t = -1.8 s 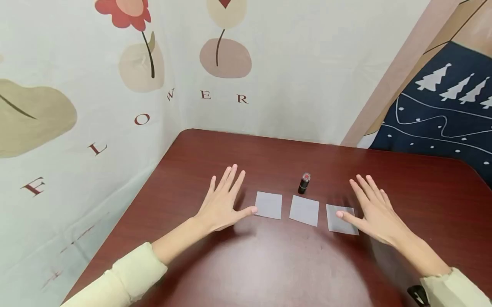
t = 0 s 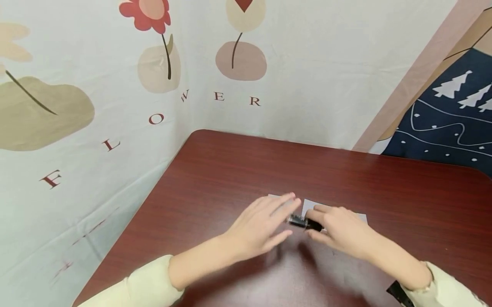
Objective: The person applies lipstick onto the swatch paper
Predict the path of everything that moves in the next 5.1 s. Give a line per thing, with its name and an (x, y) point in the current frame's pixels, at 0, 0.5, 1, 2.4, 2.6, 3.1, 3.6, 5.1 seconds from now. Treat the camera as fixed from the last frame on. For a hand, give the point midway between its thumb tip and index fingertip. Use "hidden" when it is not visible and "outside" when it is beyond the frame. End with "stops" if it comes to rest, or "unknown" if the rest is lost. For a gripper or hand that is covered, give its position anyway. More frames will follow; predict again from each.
black lipstick tube with red tip: (312, 225) (306, 237) (314, 250) (389, 229) (382, 230) (399, 223) (400, 222) (363, 218)
clear and black lipstick cap: (296, 221) (291, 235) (297, 247) hidden (258, 210) (245, 203) (238, 192) (242, 191)
left hand: (288, 219) (285, 236) (289, 250) unknown
right hand: (303, 230) (297, 244) (307, 259) (373, 241) (377, 242) (388, 230) (388, 229) (353, 226)

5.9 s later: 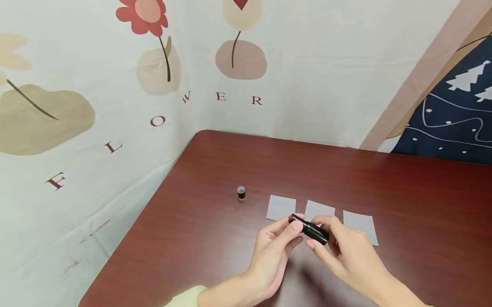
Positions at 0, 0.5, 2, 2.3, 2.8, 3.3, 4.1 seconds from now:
black lipstick tube with red tip: (310, 229) (306, 227) (307, 223) (306, 221) (316, 201) (320, 195) (313, 194)
left hand: (298, 222) (295, 219) (300, 217) (298, 215) (275, 211) (259, 218) (268, 207)
right hand: (304, 235) (307, 234) (307, 228) (305, 228) (314, 208) (317, 198) (307, 196)

